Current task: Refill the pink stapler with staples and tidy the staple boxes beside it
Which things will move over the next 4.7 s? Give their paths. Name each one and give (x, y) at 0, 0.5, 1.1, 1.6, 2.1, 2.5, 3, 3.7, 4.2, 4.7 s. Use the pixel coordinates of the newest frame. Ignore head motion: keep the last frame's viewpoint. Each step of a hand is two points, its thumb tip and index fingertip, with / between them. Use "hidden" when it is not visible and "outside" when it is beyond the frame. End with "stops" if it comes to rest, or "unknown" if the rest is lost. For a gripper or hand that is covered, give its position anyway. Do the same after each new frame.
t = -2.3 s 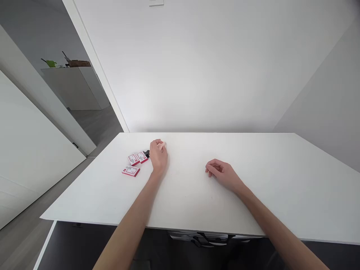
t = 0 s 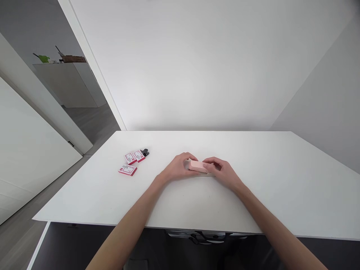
pink stapler: (199, 167) (204, 168) (205, 167) (206, 166) (206, 166) (207, 165) (207, 165) (209, 166) (209, 165) (206, 166)
left hand: (200, 174)/(198, 164) (204, 173)/(193, 174) (205, 174)/(201, 173) (207, 172)/(203, 173) (207, 172)/(204, 172) (208, 172)/(208, 171) (208, 174)/(204, 172) (208, 174)/(202, 173) stops
right hand: (205, 164)/(203, 166) (202, 171)/(201, 167) (202, 170)/(203, 167) (203, 168)/(204, 166) (204, 168)/(204, 166) (205, 165)/(204, 164) (209, 160)/(205, 160) (212, 160)/(208, 162) (211, 160)/(209, 163) (207, 164)/(203, 160)

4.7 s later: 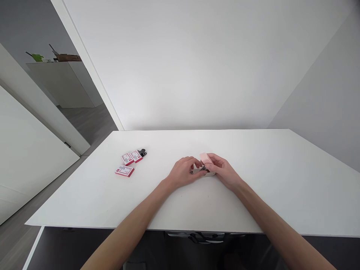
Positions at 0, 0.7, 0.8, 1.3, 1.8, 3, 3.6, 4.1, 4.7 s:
red and white staple box: (125, 171) (125, 171) (125, 171) (123, 172) (153, 187) (201, 202) (193, 196) (192, 195) (191, 194)
left hand: (206, 173)/(200, 171) (202, 182)/(197, 156) (193, 185)/(187, 158) (130, 176)/(116, 166) (157, 193)/(145, 177) (193, 203)/(192, 197) (184, 197)/(181, 195) (182, 195)/(179, 198) (179, 193)/(178, 193)
right hand: (206, 164)/(202, 160) (223, 148)/(213, 154) (223, 148)/(214, 154) (223, 148)/(216, 153) (236, 177)/(232, 179) (200, 194)/(191, 194) (193, 212)/(191, 191) (194, 206)/(192, 191) (195, 203)/(194, 190)

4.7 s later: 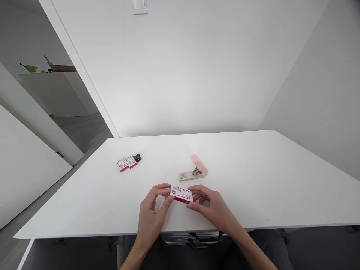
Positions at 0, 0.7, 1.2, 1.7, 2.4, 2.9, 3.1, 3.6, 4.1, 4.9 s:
red and white staple box: (181, 194) (176, 188) (178, 188) (182, 190) (178, 191) (176, 191) (181, 193) (188, 194) (131, 178) (123, 177)
left hand: (170, 195)/(170, 195) (165, 191)/(162, 184) (167, 195)/(165, 186) (171, 196)/(173, 186) (168, 199)/(172, 188) (166, 195)/(163, 182) (171, 199)/(171, 184) (181, 205)/(182, 193) (126, 184)/(122, 177) (192, 203)/(193, 191)
right hand: (186, 204)/(186, 192) (193, 192)/(191, 186) (195, 187)/(191, 181) (193, 193)/(190, 192) (194, 191)/(193, 197) (196, 189)/(191, 192) (196, 189)/(191, 191) (198, 187)/(188, 194) (196, 190)/(192, 184) (200, 188)/(195, 186)

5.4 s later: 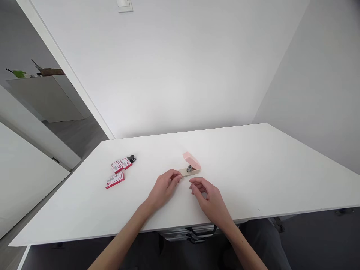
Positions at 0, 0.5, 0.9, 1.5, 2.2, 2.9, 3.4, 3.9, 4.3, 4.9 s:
small strip of metal staples: (181, 178) (179, 160) (180, 163) (186, 168) (187, 169) hidden hidden hidden hidden hidden
left hand: (180, 176)/(182, 179) (181, 161)/(182, 158) (181, 163)/(182, 162) (188, 167)/(189, 166) (190, 169)/(190, 168) (191, 171)/(192, 170) (191, 171)/(191, 171) (188, 170)/(188, 172) (185, 170)/(186, 170) (178, 176)/(191, 161)
right hand: (193, 185)/(190, 184) (192, 185)/(189, 183) (192, 185)/(190, 184) (193, 185)/(190, 184) (192, 186)/(189, 183) (192, 186)/(189, 185) (192, 186)/(189, 185) (195, 184)/(193, 180) (197, 183)/(199, 165) (192, 186)/(194, 165)

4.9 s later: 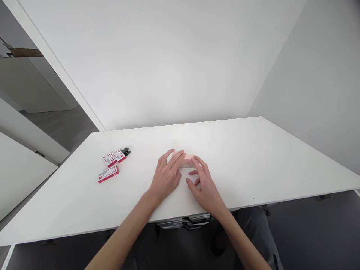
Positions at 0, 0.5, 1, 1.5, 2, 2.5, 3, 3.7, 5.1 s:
red and white staple box: (108, 173) (108, 173) (108, 173) (115, 180) (172, 175) (183, 172) stops
red and white staple box: (109, 160) (109, 160) (109, 160) (109, 160) (109, 160) (109, 160) (110, 157) (116, 172) (182, 170)
red and white staple box: (119, 156) (119, 156) (119, 156) (119, 156) (119, 156) (119, 156) (118, 156) (123, 166) (181, 165)
left hand: (175, 169)/(188, 153) (173, 168)/(184, 153) (128, 176)/(130, 165) (114, 189)/(114, 180) (172, 183)/(175, 176) (172, 182)/(181, 171) (127, 158)/(118, 149) (129, 170)/(120, 161) (194, 180)/(186, 151)
right hand: (190, 179)/(191, 158) (190, 179)/(190, 159) (193, 172)/(195, 155) (195, 173)/(199, 165) (190, 178)/(196, 165) (190, 178)/(194, 170) stops

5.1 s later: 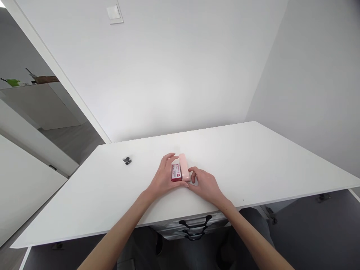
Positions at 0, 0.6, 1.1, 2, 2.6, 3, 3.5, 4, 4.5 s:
black binder clips: (127, 160) (127, 160) (127, 160) (128, 161) (166, 161) (177, 161) (176, 161) (175, 162) (173, 160)
left hand: (188, 184)/(180, 158) (169, 166)/(172, 168) (180, 180)/(175, 168) (130, 162)/(132, 156) (162, 159)/(165, 151) (172, 157)/(181, 156) (149, 156)/(152, 154) (145, 157)/(149, 158) (136, 157)/(140, 158)
right hand: (185, 182)/(188, 175) (186, 181)/(188, 175) (186, 181)/(188, 175) (187, 182)/(188, 175) (187, 182)/(188, 175) (186, 181)/(188, 174) (190, 186)/(191, 171) (183, 182)/(189, 164) (151, 197)/(150, 180)

